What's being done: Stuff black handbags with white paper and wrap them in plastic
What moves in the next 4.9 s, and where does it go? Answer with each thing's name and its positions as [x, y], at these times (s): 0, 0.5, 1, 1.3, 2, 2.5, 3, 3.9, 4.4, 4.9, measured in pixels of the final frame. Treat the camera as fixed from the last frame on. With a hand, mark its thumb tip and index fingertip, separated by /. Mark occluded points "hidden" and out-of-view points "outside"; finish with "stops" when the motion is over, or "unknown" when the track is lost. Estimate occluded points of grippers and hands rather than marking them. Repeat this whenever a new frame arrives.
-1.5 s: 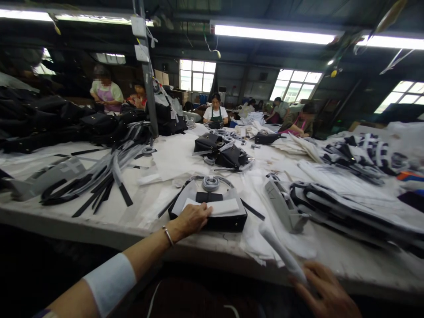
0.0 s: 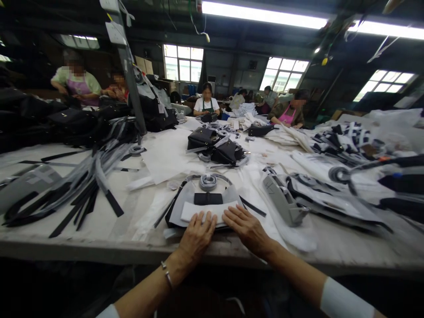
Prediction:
black handbag with white padding and coiled strap: [207, 209] [207, 208] [200, 200] [198, 202] [194, 195] [191, 192] [192, 192] [193, 191] [190, 191] [194, 192]
long white foam strip: [199, 231] [195, 229] [178, 220] [168, 219] [202, 199] [200, 196] [203, 194] [200, 194] [195, 193] [200, 198]
translucent plastic wrapping strip: hidden hidden hidden hidden [244, 205] [241, 211] [248, 212] [232, 203] [232, 201] hidden
left hand: [207, 228]/[216, 216] [212, 222]/[216, 214] [205, 214]/[213, 204] [194, 215]/[207, 207] [181, 205]/[187, 193] [183, 201]/[184, 190] [184, 200]/[185, 190] [184, 200]/[185, 189] [179, 199]/[179, 190] unknown
right hand: [232, 223]/[221, 217] [229, 224]/[221, 213] [218, 208]/[215, 206] [229, 212]/[223, 209] [241, 187]/[239, 189] [250, 205]/[243, 210] [243, 203]/[239, 196] [220, 193]/[224, 186] [225, 178]/[227, 178] unknown

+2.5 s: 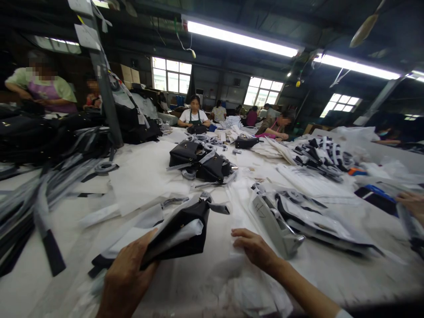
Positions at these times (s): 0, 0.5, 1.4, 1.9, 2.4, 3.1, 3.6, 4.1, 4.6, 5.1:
black handbag with white padding and coiled strap: [166, 234] [167, 233] [168, 231] [166, 230] [171, 231] [178, 233] [191, 238] stops
long white foam strip: [178, 238] [181, 234] [178, 235] [172, 232] [179, 239] [189, 250] [164, 274] stops
translucent plastic wrapping strip: [231, 247] [239, 247] [220, 233] [220, 228] hidden hidden [212, 204] [211, 207] [213, 206] [212, 217]
right hand: [241, 239]/[233, 246] [233, 234]/[228, 225] [206, 221]/[211, 211] [212, 200]/[214, 200] unknown

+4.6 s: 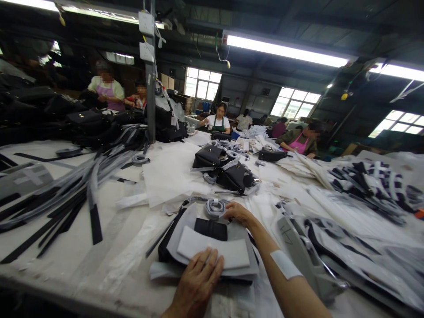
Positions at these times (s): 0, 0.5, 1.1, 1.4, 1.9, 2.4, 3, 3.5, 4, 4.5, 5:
translucent plastic wrapping strip: [232, 216] [234, 227] [235, 241] [236, 244] [233, 262] [237, 253] [235, 252] [232, 253] [235, 257] [235, 257] [235, 261]
left hand: [215, 276]/[224, 259] [223, 284]/[224, 260] [225, 271]/[231, 268] [222, 283]/[233, 265] [224, 276]/[235, 268] [224, 273]/[236, 262] [221, 282]/[234, 272] [220, 278]/[233, 265] [217, 279]/[232, 272] [225, 283]/[229, 277] [214, 290]/[231, 287]
right hand: [222, 212]/[224, 209] [231, 229]/[229, 209] [237, 278]/[231, 261] [235, 284]/[225, 285] outside outside [241, 298]/[238, 313] [217, 226]/[215, 221] [229, 233]/[226, 228] [225, 310]/[219, 274] outside

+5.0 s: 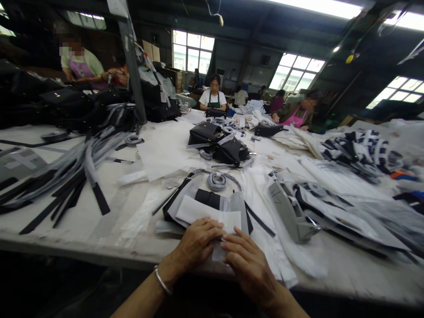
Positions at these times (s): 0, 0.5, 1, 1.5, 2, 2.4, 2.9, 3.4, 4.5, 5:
translucent plastic wrapping strip: [229, 217] [230, 219] [227, 218] [229, 220] [229, 214] [228, 208] [229, 207] [230, 207] [232, 214] [229, 215]
left hand: [212, 240]/[226, 236] [221, 235]/[223, 236] [221, 235]/[225, 235] [222, 236]/[225, 236] [217, 243]/[227, 236] [220, 231]/[221, 234] [219, 223]/[220, 221] [222, 236]/[229, 232] [223, 236]/[230, 228] unknown
right hand: [233, 257]/[225, 264] [233, 249]/[223, 252] [232, 242]/[225, 249] [227, 274]/[218, 269] [231, 237]/[223, 243] [230, 223]/[232, 230] [228, 219]/[230, 225] [229, 221]/[230, 224] [309, 211]/[317, 223] [305, 202]/[307, 209]

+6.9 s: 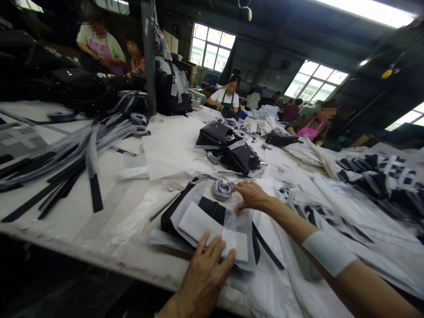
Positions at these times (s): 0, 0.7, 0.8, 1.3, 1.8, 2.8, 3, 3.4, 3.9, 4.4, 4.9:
black handbag with white padding and coiled strap: [211, 225] [208, 222] [209, 222] [211, 223] [204, 223] [199, 228] [200, 228] [200, 227] [200, 226] [202, 219] [200, 218]
long white foam strip: [179, 245] [165, 238] [160, 236] hidden hidden [163, 261] [172, 263] [178, 257] [229, 253] [230, 245] [216, 238]
translucent plastic wrapping strip: [235, 230] [236, 225] [237, 225] [236, 224] [233, 222] [224, 226] [225, 227] [226, 226] [226, 226] [229, 220] [226, 217]
left hand: [229, 263]/[234, 251] [215, 248]/[220, 243] [210, 224]/[214, 222] [205, 202]/[201, 195] [201, 198]/[197, 192] [181, 202]/[180, 196] [159, 266]/[165, 244] [158, 253]/[167, 249] [161, 257]/[176, 239] [159, 246]/[179, 231] [160, 240]/[173, 226]
right hand: [234, 218]/[229, 197] [220, 239]/[214, 226] [220, 239]/[213, 225] [220, 238]/[211, 224] [217, 237]/[208, 225] [187, 251]/[175, 227] [187, 251]/[176, 227] [185, 256]/[173, 233] [180, 258]/[174, 233] [178, 234]/[178, 226] [204, 283]/[197, 272]

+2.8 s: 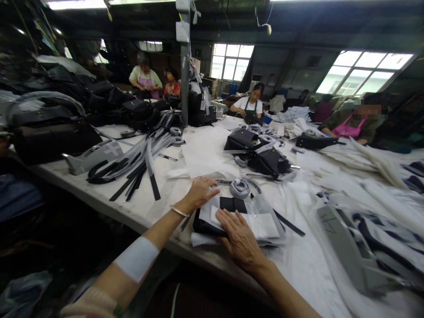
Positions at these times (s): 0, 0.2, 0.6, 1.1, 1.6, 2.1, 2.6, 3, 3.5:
black handbag with white padding and coiled strap: [235, 217] [237, 216] [236, 216] [236, 216] [237, 210] [236, 208] [235, 201] stops
long white foam strip: [209, 240] [217, 240] [221, 238] [265, 240] [265, 234] [252, 226] [244, 214] [243, 210] [249, 209]
translucent plastic wrapping strip: [258, 217] [259, 218] [260, 218] [259, 218] [263, 212] [259, 209] [255, 195] stops
left hand: [218, 195]/[216, 191] [208, 240]/[211, 224] [206, 231]/[211, 230] [208, 235]/[217, 224] [206, 225]/[220, 216] [207, 221]/[216, 211] [206, 216]/[210, 204] stops
right hand: [226, 236]/[216, 215] [226, 235]/[216, 214] [225, 240]/[214, 219] [221, 241]/[215, 219] [219, 220]/[217, 214] [246, 253]/[240, 243] [274, 245]/[273, 247] [260, 239]/[256, 242] [220, 244]/[220, 219]

